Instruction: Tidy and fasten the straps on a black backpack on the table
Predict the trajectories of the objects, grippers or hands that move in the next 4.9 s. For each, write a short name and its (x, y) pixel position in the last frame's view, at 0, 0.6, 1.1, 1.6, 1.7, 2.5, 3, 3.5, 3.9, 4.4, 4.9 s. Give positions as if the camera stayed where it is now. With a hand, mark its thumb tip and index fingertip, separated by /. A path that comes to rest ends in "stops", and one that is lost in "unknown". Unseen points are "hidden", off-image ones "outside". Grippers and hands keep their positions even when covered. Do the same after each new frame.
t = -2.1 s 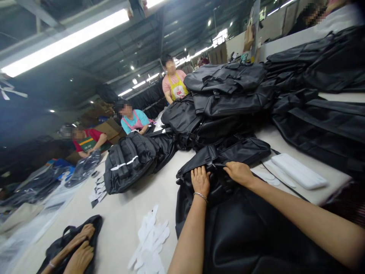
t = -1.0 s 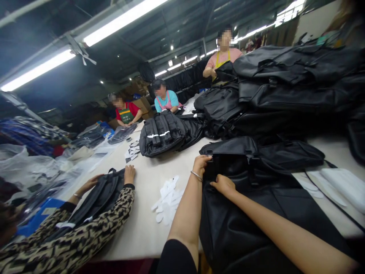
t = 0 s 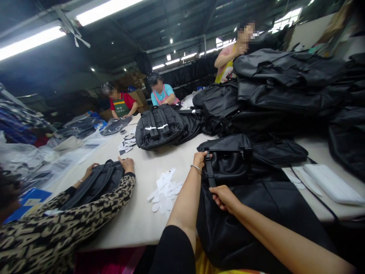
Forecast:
left hand: (209, 152)/(209, 152) (209, 154)/(208, 153) (211, 160)/(210, 160) (213, 160)/(213, 160) (213, 161)/(213, 160) (261, 163)/(256, 163) (259, 164)/(255, 161) (256, 159)/(255, 159) (259, 162)/(259, 161) unknown
right hand: (210, 187)/(213, 196) (216, 204)/(221, 216) (216, 211)/(218, 223) (218, 212)/(223, 224) (219, 214)/(223, 226) (252, 176)/(256, 178) (298, 218)/(287, 220) (265, 193)/(271, 197) (264, 194)/(273, 206) (271, 199)/(283, 211) (267, 203)/(280, 217)

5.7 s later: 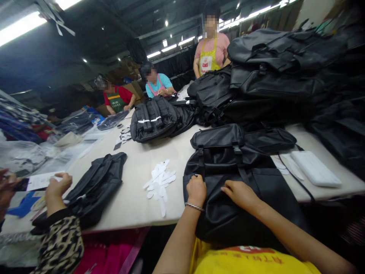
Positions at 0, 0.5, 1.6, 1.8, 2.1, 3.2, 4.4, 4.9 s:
left hand: (205, 182)/(201, 179) (204, 175)/(202, 174) unknown
right hand: (222, 186)/(227, 191) (241, 173)/(248, 174) (243, 178)/(250, 188) (243, 179)/(250, 188) (245, 177)/(245, 167) (242, 148)/(244, 146) (278, 162)/(283, 158) unknown

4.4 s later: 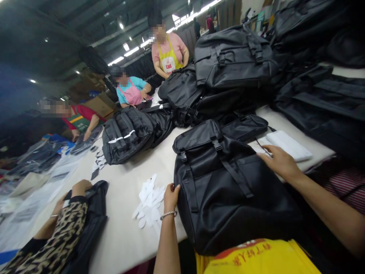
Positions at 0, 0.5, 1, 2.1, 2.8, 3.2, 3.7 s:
left hand: (178, 185)/(174, 183) (182, 195)/(183, 193) (183, 198)/(175, 190) (236, 247)/(240, 245) (239, 244)/(240, 231) (259, 233)/(255, 218) (254, 230)/(254, 216)

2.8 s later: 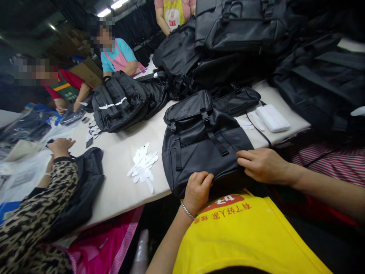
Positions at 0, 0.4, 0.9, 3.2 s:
left hand: (210, 185)/(213, 177) (226, 176)/(226, 167) (224, 176)/(226, 167) (266, 143)/(256, 142)
right hand: (245, 167)/(242, 166) (257, 165)/(252, 155) (254, 164)/(246, 157) unknown

